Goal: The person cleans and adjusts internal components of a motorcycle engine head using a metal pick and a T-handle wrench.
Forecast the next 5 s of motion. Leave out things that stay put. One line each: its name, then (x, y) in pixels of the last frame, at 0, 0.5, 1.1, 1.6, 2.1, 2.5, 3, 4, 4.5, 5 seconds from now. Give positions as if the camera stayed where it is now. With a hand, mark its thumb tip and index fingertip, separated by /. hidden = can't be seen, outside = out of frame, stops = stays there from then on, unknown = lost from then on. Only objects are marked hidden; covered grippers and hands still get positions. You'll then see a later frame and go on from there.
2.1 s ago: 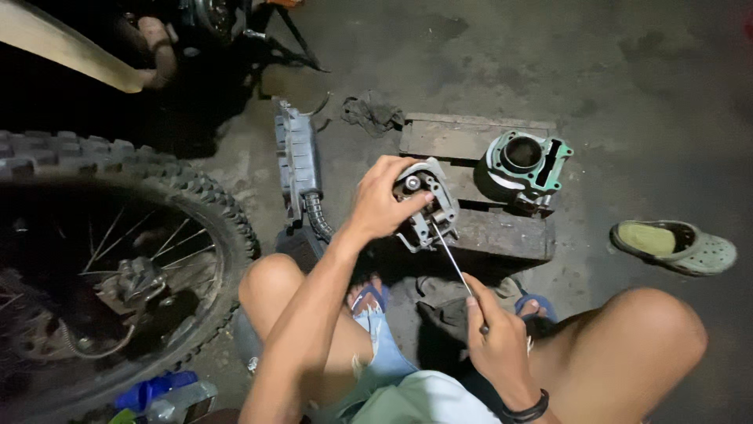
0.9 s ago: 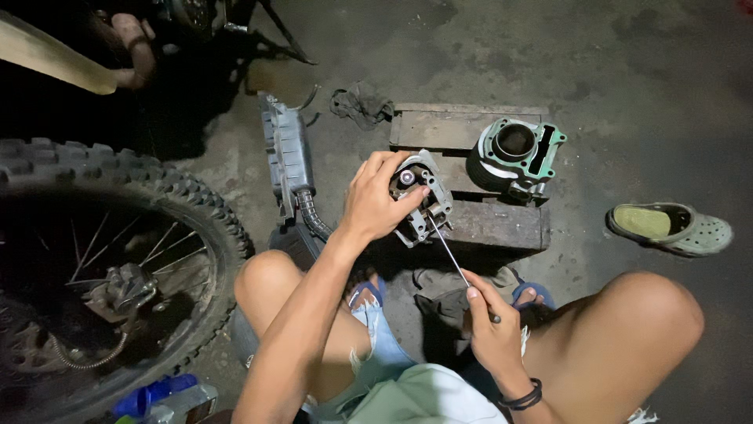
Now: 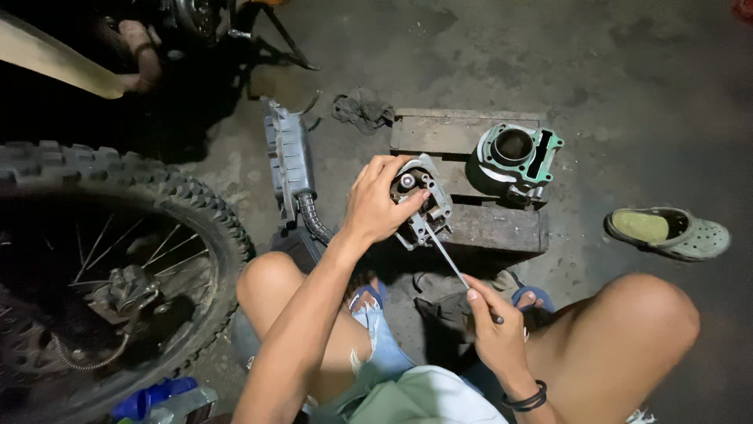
silver engine cylinder head: (419, 201) (420, 201) (420, 201) (421, 201) (420, 202) (420, 201) (419, 201) (401, 206) (399, 211) (396, 211)
long thin metal pick: (462, 276) (464, 274) (461, 276) (462, 275) (464, 275) (462, 274) (463, 272) (450, 277) (444, 280) (445, 283)
left hand: (424, 192)/(413, 159) (426, 191)/(411, 159) (425, 191)/(411, 159) (425, 192)/(412, 160) (425, 193)/(411, 159) (425, 192)/(412, 158) (425, 192)/(411, 159) (400, 199)/(389, 164) (390, 203)/(378, 174) (386, 206)/(372, 176)

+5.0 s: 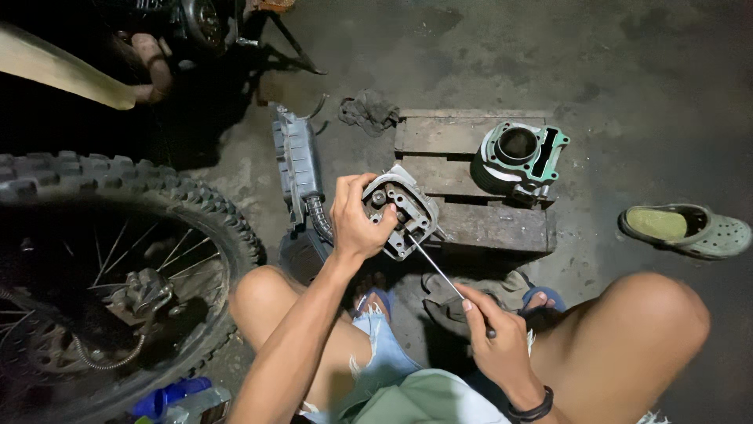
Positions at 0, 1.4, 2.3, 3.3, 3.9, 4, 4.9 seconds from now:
left hand: (389, 208)/(374, 178) (393, 209)/(377, 179) (393, 209)/(377, 178) (391, 209)/(375, 178) (399, 206)/(387, 175) (408, 209)/(395, 174) (415, 217)/(377, 178)

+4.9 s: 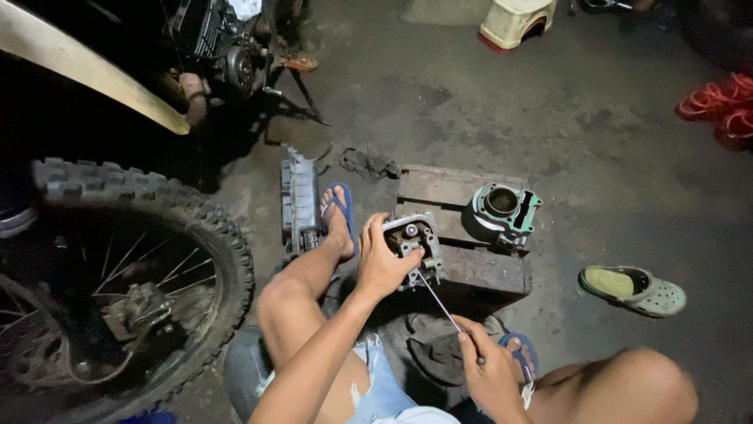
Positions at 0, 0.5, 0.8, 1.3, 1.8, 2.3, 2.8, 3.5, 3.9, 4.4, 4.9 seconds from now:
silver engine cylinder head: (411, 249) (411, 235) (422, 199) (422, 209) (411, 206) (419, 207) stops
long thin metal pick: (451, 318) (446, 297) (456, 258) (451, 270) (460, 264) (461, 256) (461, 261) (455, 268) stops
left hand: (418, 252)/(387, 216) (417, 230)/(390, 210) (430, 199)/(403, 172) (428, 204)/(400, 187) (415, 192)/(385, 192) (428, 204)/(394, 189) (424, 203)/(394, 191) (428, 211)/(397, 188) stops
right hand: (465, 335)/(452, 319) (460, 324)/(449, 298) (471, 289)/(464, 263) (466, 294)/(457, 273) (475, 284)/(464, 266) (474, 274)/(466, 259) (473, 278)/(465, 265) (467, 291)/(457, 273) (469, 292)/(458, 275) stops

